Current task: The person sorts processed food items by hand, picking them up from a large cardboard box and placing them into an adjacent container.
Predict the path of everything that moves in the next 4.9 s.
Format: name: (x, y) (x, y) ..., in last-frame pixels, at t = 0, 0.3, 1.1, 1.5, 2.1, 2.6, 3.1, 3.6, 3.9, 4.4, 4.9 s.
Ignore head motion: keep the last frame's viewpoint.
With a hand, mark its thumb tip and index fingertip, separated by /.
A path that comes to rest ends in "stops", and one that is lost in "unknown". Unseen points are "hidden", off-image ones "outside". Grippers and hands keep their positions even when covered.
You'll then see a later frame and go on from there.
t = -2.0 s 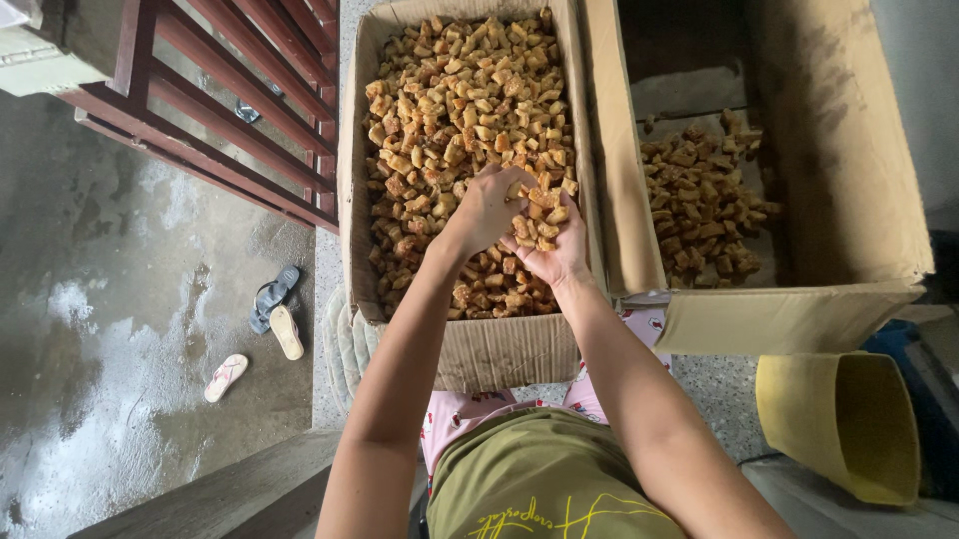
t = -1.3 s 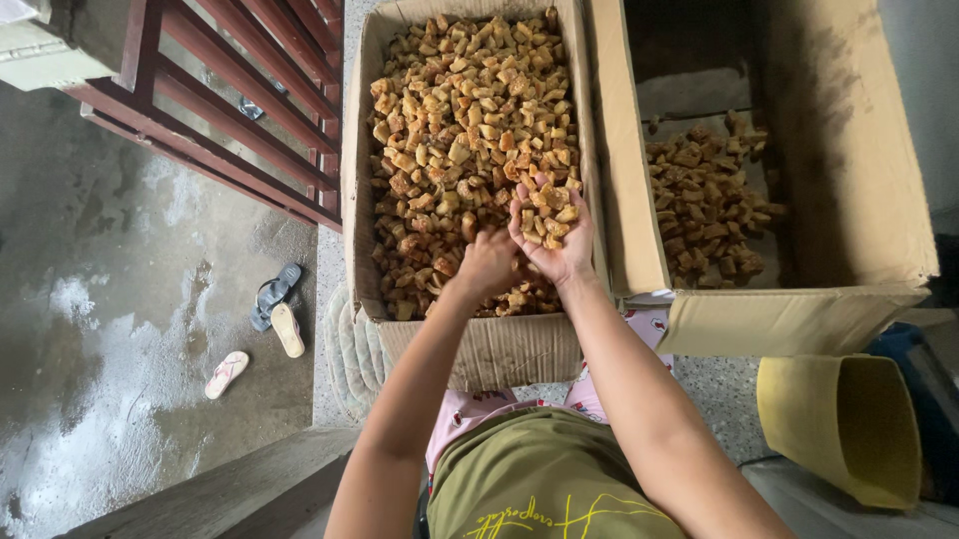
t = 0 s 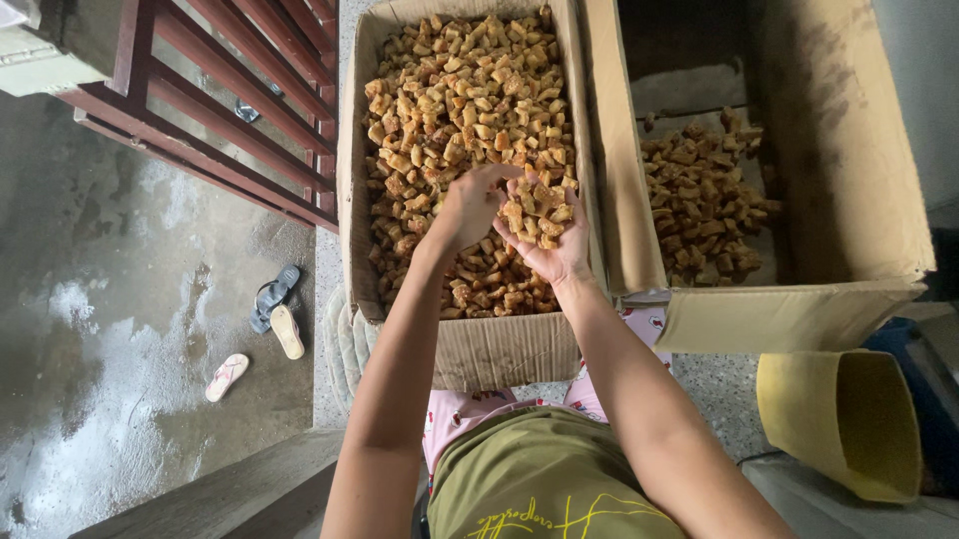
handful of fried food pieces: (538, 211) (543, 213) (539, 213) (545, 221) (539, 216) (536, 213) (587, 196) (753, 162) hidden hidden hidden
left hand: (493, 193)/(522, 172) (466, 217)/(484, 212) (491, 208)/(494, 186) (533, 202)/(545, 181) (500, 193)/(516, 163) (492, 219)/(492, 188) (538, 253)/(522, 221) (540, 254)/(527, 228) (532, 256)/(526, 226) (489, 196)/(495, 181) (528, 190)/(540, 190)
right hand: (569, 188)/(531, 174) (568, 190)/(537, 175) (563, 193)/(533, 179) (561, 190)/(530, 184) (562, 196)/(532, 182) (562, 193)/(533, 183) (612, 162)/(586, 155) (808, 112)/(777, 122) (774, 109)/(776, 95) (510, 230)/(507, 234) (526, 226)/(522, 225)

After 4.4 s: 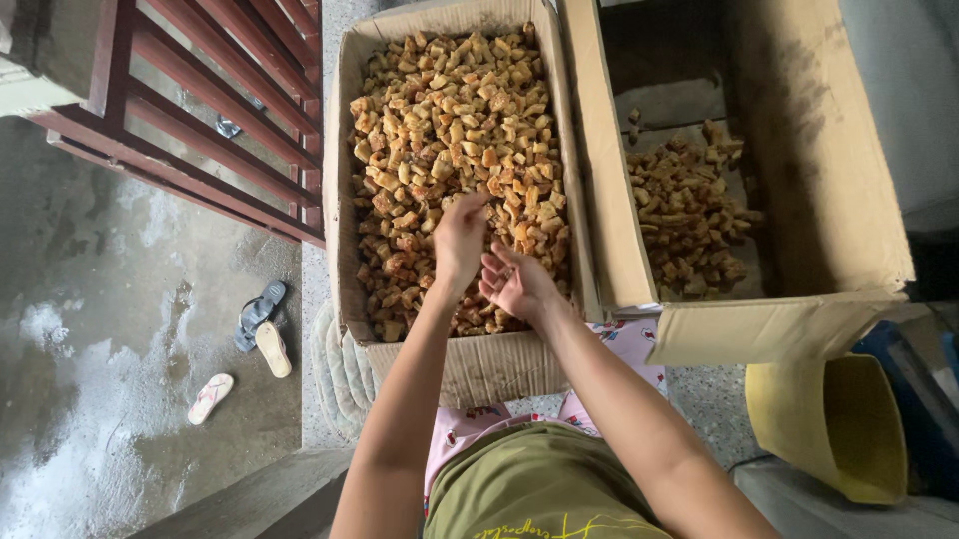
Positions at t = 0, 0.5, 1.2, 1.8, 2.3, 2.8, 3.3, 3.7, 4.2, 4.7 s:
handful of fried food pieces: hidden hidden (516, 251) (520, 247) (532, 236) (524, 237) (538, 230) (536, 228) (522, 235) (523, 228)
left hand: (476, 214)/(482, 199) (514, 206)/(527, 206) (498, 246)/(507, 222) (492, 233)/(522, 200) (468, 249)/(458, 236) (479, 237)/(481, 218) (524, 278)/(520, 251) (499, 283)/(506, 264) (471, 214)/(488, 206) (449, 216)/(432, 184)
right hand: (498, 247)/(495, 251) (514, 241)/(510, 241) (536, 211)/(491, 217) (555, 203)/(498, 204) (546, 211)/(531, 199) (555, 202)/(511, 202) (558, 203)/(536, 191) (568, 200)/(536, 193) (553, 200)/(508, 195) (539, 203)/(513, 195)

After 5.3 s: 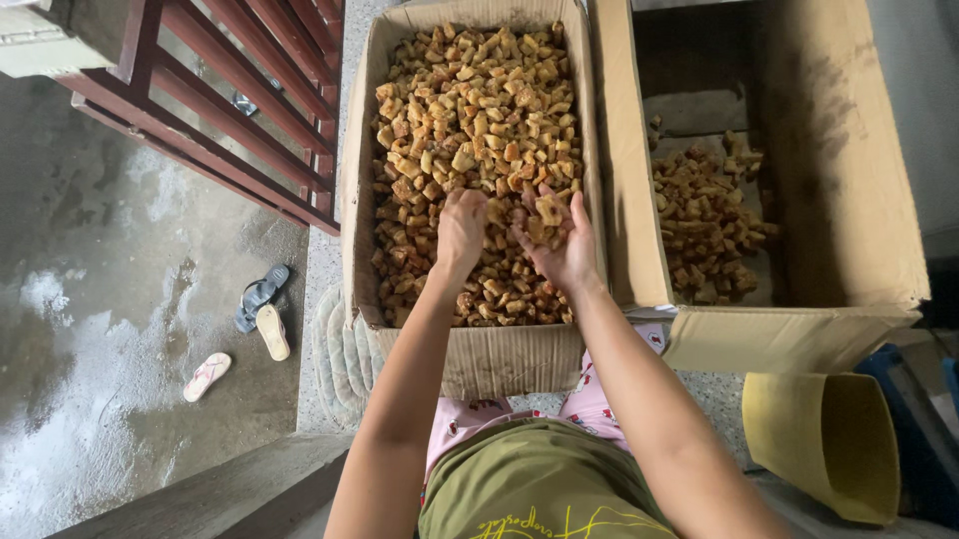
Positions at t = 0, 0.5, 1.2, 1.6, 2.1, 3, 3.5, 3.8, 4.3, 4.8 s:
handful of fried food pieces: (547, 220) (544, 228) (552, 229) (549, 227) (547, 228) (702, 190) hidden hidden hidden hidden
left hand: (475, 203)/(477, 196) (530, 210)/(543, 188) (484, 206)/(510, 190) (469, 248)/(475, 238) (511, 208)/(517, 203) (490, 232)/(487, 221) (489, 234)/(485, 221) (493, 220)/(489, 206) (568, 188)/(554, 125) (528, 210)/(527, 174)
right hand: (579, 194)/(545, 187) (584, 195)/(533, 195) (587, 198)/(553, 193) (588, 197)/(549, 191) (588, 198)/(544, 194) (737, 148)/(718, 144) (795, 130)/(799, 117) (576, 186)/(560, 194) (575, 202)/(554, 211) (585, 199)/(561, 205)

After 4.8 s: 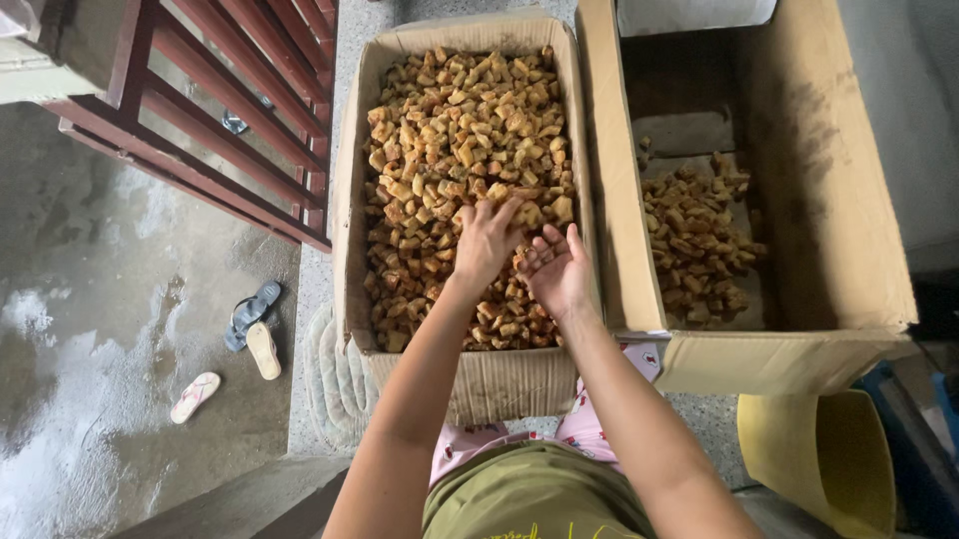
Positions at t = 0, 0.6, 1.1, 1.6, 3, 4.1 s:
left hand: (518, 235)/(515, 199) (490, 245)/(497, 235) (505, 241)/(505, 221) (543, 230)/(551, 211) (480, 268)/(482, 238) (511, 240)/(511, 238)
right hand: (574, 225)/(550, 231) (548, 228)/(531, 231) (550, 227)/(511, 230) (565, 223)/(512, 228) (557, 225)/(525, 218) (563, 229)/(536, 228)

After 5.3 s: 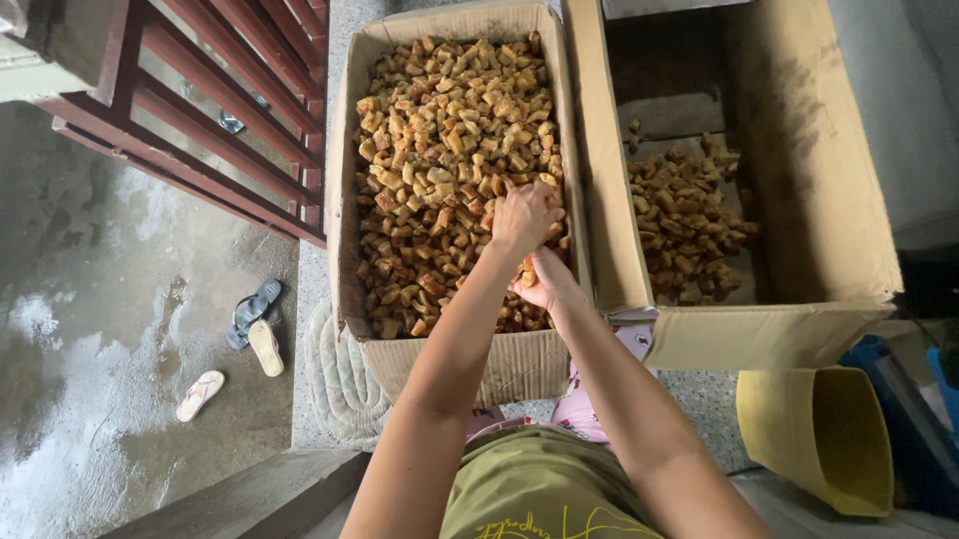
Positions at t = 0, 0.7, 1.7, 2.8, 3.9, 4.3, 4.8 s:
handful of fried food pieces: (527, 269) (506, 250) (512, 262) (530, 241) (526, 247) (530, 245) (524, 252)
left hand: (560, 212)/(546, 189) (481, 213)/(496, 223) (495, 225)/(498, 218) (457, 222)/(465, 205) (480, 243)/(482, 216) (467, 263)/(477, 244) (515, 226)/(523, 215)
right hand: (516, 233)/(505, 235) (512, 228)/(505, 208) (512, 226)/(500, 229) (551, 213)/(530, 208) (540, 215)/(524, 207) (550, 212)/(529, 209) (551, 210)/(511, 208)

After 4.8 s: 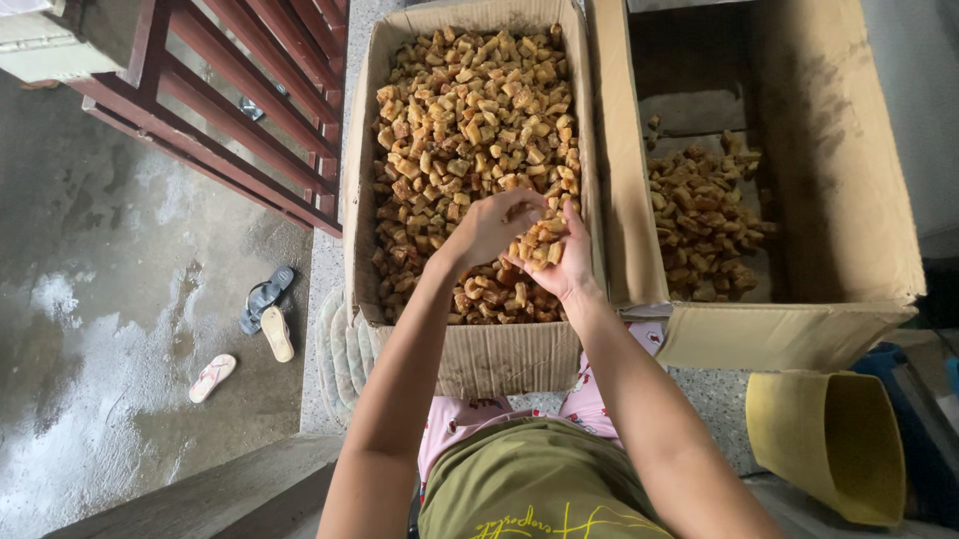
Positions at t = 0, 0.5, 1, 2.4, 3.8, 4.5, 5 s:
left hand: (534, 215)/(542, 205) (495, 206)/(503, 192) (507, 268)/(507, 233) (477, 216)/(497, 186) (479, 201)/(512, 212) (512, 218)/(504, 172) (509, 215)/(504, 190)
right hand: (570, 201)/(529, 198) (566, 203)/(541, 202) (568, 197)/(550, 187) (567, 201)/(549, 191) (558, 200)/(529, 194) (542, 204)/(513, 206) (526, 213)/(514, 207)

